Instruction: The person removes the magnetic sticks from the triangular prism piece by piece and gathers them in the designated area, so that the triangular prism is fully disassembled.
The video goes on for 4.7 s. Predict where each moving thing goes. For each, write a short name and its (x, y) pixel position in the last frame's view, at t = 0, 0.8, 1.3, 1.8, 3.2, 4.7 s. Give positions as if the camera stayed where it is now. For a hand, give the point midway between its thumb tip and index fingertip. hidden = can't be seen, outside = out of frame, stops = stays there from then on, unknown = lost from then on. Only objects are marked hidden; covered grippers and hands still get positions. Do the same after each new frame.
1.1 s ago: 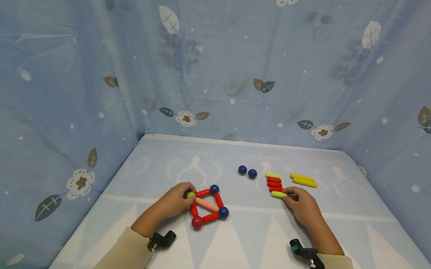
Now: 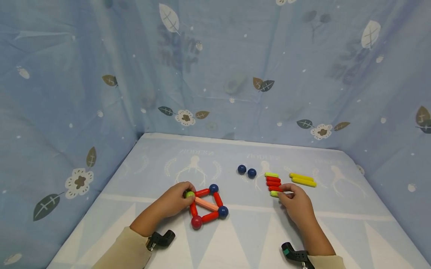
dark blue magnetic ball: (223, 212) (222, 213) (224, 212) (223, 212) (226, 213) (239, 182)
right hand: (276, 192) (220, 207) (215, 214) (215, 216) (218, 216) (235, 180)

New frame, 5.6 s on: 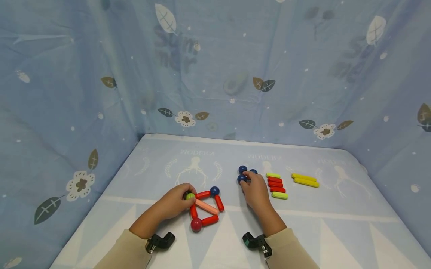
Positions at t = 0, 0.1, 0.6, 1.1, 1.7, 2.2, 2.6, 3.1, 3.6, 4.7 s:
short red magnetic stick: (210, 220) (210, 220) (210, 220) (210, 220) (210, 220) (210, 220) (210, 220) (211, 220) (210, 222) (218, 215)
red magnetic ball: (196, 225) (196, 225) (196, 225) (196, 225) (196, 225) (196, 225) (196, 225) (196, 225) (196, 225) (206, 220)
right hand: (240, 177) (240, 177) (241, 177) (241, 177) (227, 187) (215, 209) (214, 214) (213, 220) (212, 225) (218, 215)

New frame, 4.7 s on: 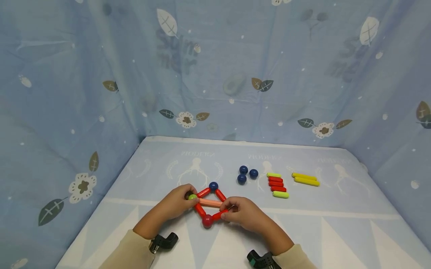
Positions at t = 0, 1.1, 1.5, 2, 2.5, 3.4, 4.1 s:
short red magnetic stick: (220, 215) (221, 219) (221, 217) (238, 213) (253, 210) (270, 205) (281, 201)
right hand: (219, 215) (219, 218) (220, 217) (236, 213) (253, 210) (271, 204) (282, 200)

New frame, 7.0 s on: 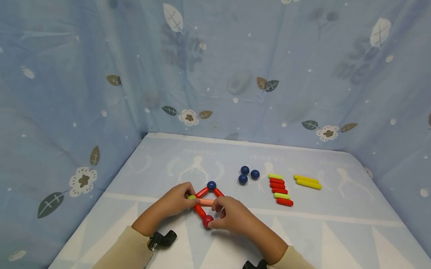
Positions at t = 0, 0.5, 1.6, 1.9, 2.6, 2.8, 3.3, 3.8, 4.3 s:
red magnetic ball: (208, 221) (209, 222) (210, 219) (211, 220) (214, 219) (214, 217) (216, 214) stops

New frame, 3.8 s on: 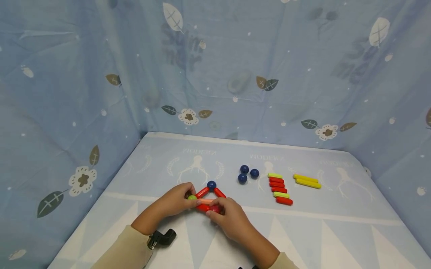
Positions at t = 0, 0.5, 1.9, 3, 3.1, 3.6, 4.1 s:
red magnetic ball: (215, 210) (216, 211) (214, 216) (249, 192) (251, 190) (253, 184) (253, 182)
right hand: (205, 212) (206, 212) (204, 219) (242, 191) (245, 188) (249, 181) (251, 180)

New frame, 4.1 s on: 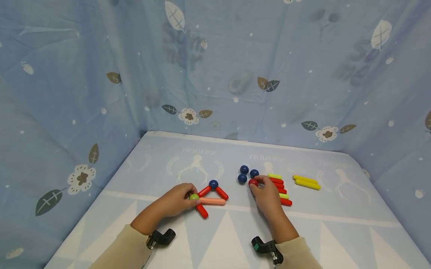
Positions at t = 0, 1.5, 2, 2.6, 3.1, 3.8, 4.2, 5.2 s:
short red magnetic stick: (222, 194) (222, 194) (222, 194) (225, 203) (230, 200) (231, 196) (231, 198) (235, 201)
right hand: (250, 181) (250, 180) (229, 194) (223, 204) (226, 201) (229, 197) (230, 200) (234, 201)

